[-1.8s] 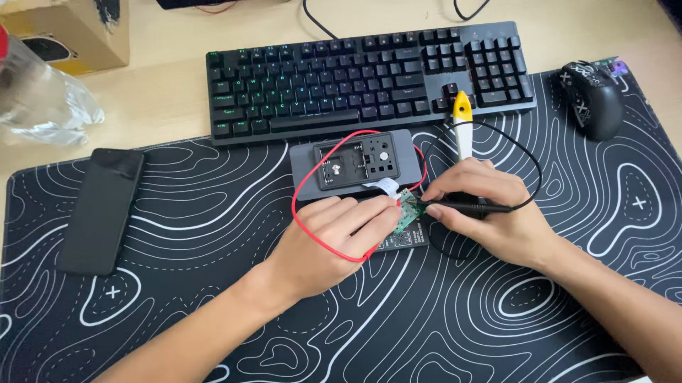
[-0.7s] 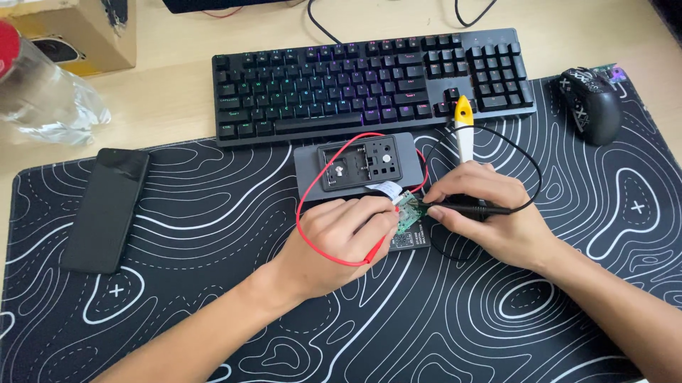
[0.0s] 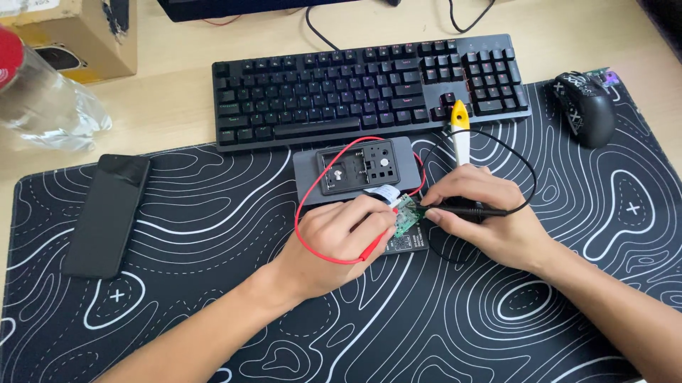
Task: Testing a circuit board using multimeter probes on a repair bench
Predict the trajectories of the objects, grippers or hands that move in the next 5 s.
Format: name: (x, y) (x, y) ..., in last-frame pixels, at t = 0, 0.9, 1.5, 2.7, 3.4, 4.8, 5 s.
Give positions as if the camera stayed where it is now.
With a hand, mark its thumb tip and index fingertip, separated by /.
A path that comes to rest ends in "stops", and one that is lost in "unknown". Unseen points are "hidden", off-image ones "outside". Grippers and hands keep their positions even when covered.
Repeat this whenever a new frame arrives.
black multimeter probe: (462, 211) (466, 212) (555, 181) (612, 76) (575, 121) (540, 164) (534, 183)
black patterned computer mouse: (585, 109) (585, 109) (585, 109) (574, 115) (562, 158) (563, 168) (563, 168)
right hand: (427, 212)/(422, 203) (433, 217)/(430, 207) (508, 186)/(528, 214) (561, 114)/(619, 94) (541, 169)/(586, 145) (533, 194)/(578, 206) (500, 194)/(502, 190)

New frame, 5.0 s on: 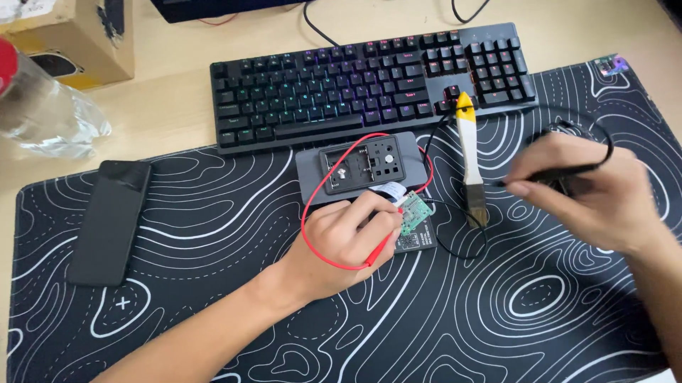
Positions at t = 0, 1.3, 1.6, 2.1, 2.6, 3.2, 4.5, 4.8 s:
black multimeter probe: (543, 176) (471, 200) stops
left hand: (390, 220)/(390, 225) (390, 218)/(392, 222) (391, 218)/(391, 223) (390, 219)/(391, 223) (392, 221)/(391, 221) (396, 221)/(397, 216) stops
right hand: (508, 188)/(510, 184) (445, 214)/(441, 201) stops

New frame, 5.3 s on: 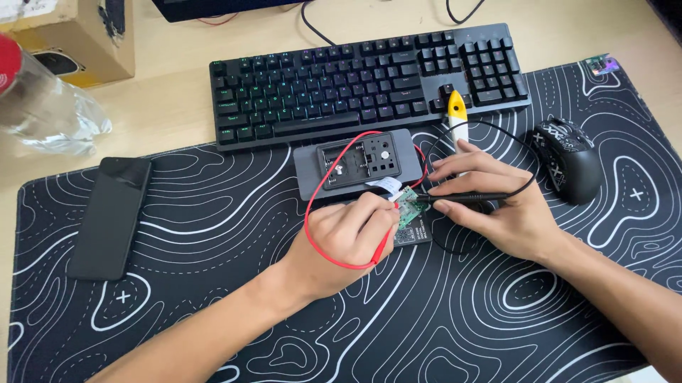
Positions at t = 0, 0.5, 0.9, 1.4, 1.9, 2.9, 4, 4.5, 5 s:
left hand: (387, 210)/(384, 222) (382, 210)/(382, 225) (384, 213)/(382, 222) (382, 213)/(379, 223) (387, 213)/(386, 216) (381, 213)/(396, 213) (383, 212)/(378, 223) (379, 218)/(375, 225) (396, 219)/(394, 215)

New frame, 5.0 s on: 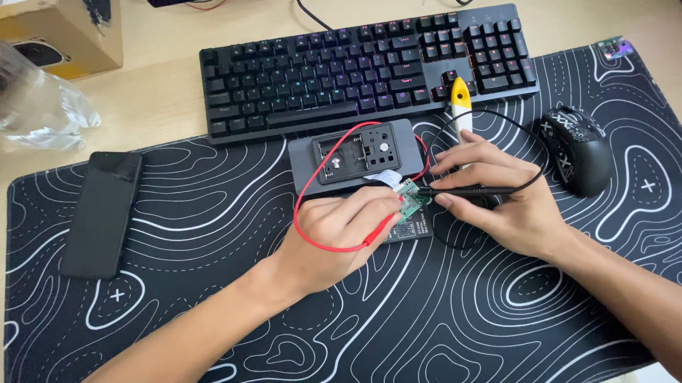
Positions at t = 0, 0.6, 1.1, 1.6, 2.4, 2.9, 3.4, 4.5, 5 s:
red multimeter probe: (379, 229) (377, 227) (376, 216) (370, 213) (360, 213) (368, 203) (380, 222) (370, 220) (361, 206)
left hand: (396, 214)/(394, 209) (394, 209)/(393, 203) (391, 208)/(392, 200) (384, 207)/(385, 203) (376, 211)/(374, 212) (384, 206)/(382, 200) (400, 213)/(400, 207) (388, 211)/(388, 203) (383, 210)/(385, 202)

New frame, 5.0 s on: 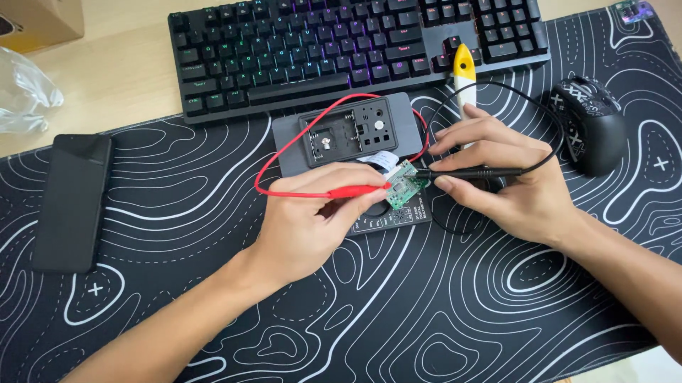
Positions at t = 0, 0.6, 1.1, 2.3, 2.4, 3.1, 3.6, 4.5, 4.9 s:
red multimeter probe: (355, 190) (352, 180) (347, 175) (350, 175) (351, 176) (354, 175) (353, 180) (352, 179) (350, 185)
left hand: (379, 195)/(380, 185) (380, 186)/(383, 186) (375, 186)/(381, 189) (377, 185)/(350, 220) (377, 186)/(349, 226) (378, 184)/(350, 222) (378, 185)/(384, 189) stops

